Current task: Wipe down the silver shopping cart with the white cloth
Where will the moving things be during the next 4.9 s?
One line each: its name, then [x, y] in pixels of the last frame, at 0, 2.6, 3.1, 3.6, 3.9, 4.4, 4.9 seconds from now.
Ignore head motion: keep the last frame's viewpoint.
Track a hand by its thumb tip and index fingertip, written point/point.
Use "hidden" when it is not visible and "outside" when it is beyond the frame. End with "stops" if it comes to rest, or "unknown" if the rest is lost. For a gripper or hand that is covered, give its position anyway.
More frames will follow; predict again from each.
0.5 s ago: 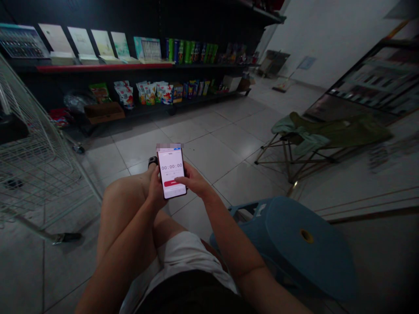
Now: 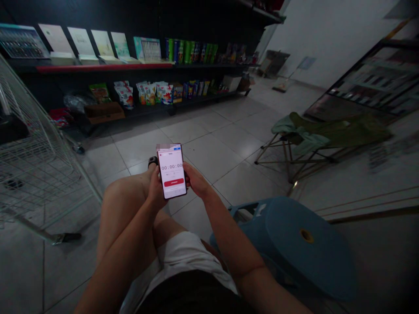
smartphone: [172, 171] [337, 248] hidden hidden hidden hidden hidden
silver shopping cart: [33, 157] [33, 157] outside outside outside outside outside

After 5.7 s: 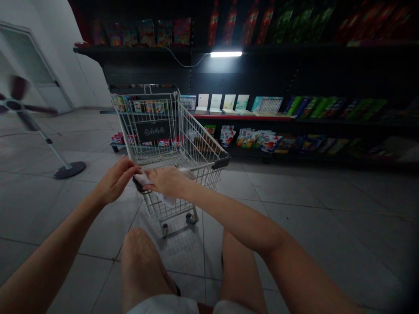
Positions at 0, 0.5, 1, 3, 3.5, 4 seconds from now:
silver shopping cart: [165, 153] [164, 152] [163, 155] [165, 160] stops
white cloth: [167, 185] [183, 187] [203, 178] [153, 199] [150, 197] [155, 184]
left hand: [136, 169]/[141, 170] [133, 175]/[140, 154] [164, 178]/[153, 168] [156, 175]/[144, 182] [150, 170]/[144, 176] [138, 167]/[129, 181]
right hand: [143, 187]/[147, 173] [162, 172]/[172, 175] [176, 171]/[182, 173] [143, 209]/[139, 209] [142, 206]/[138, 208] [147, 197]/[143, 198]

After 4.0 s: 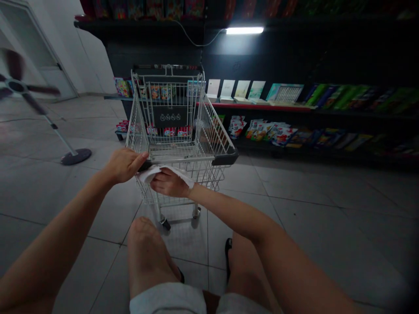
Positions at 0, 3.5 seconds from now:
white cloth: [165, 174] [228, 173]
left hand: [147, 155]/[137, 170] [192, 177]/[176, 177]
right hand: [155, 188]/[151, 188] [211, 170]/[213, 173]

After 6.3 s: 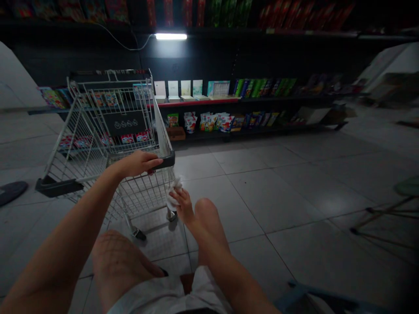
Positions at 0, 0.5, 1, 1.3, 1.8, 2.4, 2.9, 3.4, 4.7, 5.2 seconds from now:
silver shopping cart: [119, 150] [115, 149] [111, 152] [106, 149] [99, 152] [105, 151] [104, 149] [106, 151] [98, 150] [98, 154]
white cloth: [174, 195] [172, 166] [153, 162] [144, 165] [143, 148] [156, 198] [156, 197] [159, 188] [138, 140] [140, 145]
right hand: [177, 200]/[172, 194] [172, 174]/[172, 161] [155, 164]/[146, 158] [146, 165]/[138, 162] [146, 151]/[140, 147] [158, 199]/[153, 197] [153, 207]/[149, 198] [158, 196]/[155, 184] [138, 146]/[130, 149] [138, 146]/[133, 152]

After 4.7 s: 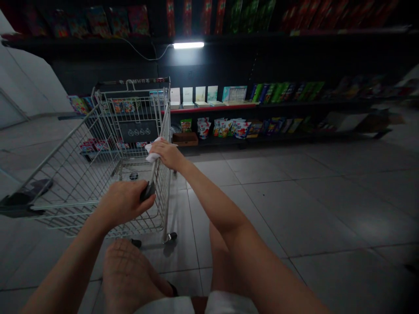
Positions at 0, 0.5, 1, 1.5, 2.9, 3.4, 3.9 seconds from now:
silver shopping cart: [118, 161] [117, 166] [133, 165] [166, 161] [196, 168] [190, 167] [188, 165]
white cloth: [155, 150] [157, 155] [161, 162] [155, 170] [154, 209] [153, 203] [152, 198]
left hand: [153, 196]/[141, 199] [149, 205]/[137, 207] [134, 216]/[121, 218] [126, 204]/[115, 207] [130, 188]/[117, 199] [144, 174]/[138, 184] [140, 167]/[137, 180]
right hand: [155, 156]/[147, 158] [155, 157]/[150, 162] [158, 165]/[151, 167] [145, 176]/[141, 175] [149, 220]/[142, 221] unknown

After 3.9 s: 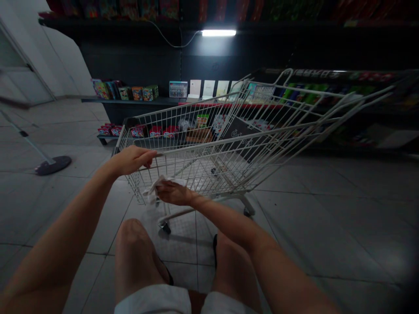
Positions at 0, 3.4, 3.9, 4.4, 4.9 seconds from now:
silver shopping cart: [206, 157] [217, 162] [214, 160] [214, 155] [220, 156]
white cloth: [162, 186] [162, 162] [238, 142] [267, 138] [212, 174]
left hand: [156, 153]/[150, 166] [123, 154]/[122, 159] [125, 154]/[123, 161] [174, 159]/[162, 164] [178, 157]/[165, 163]
right hand: [162, 192]/[158, 196] [143, 179]/[136, 164] [225, 156]/[234, 135] [258, 140]/[258, 134] [200, 183]/[196, 182]

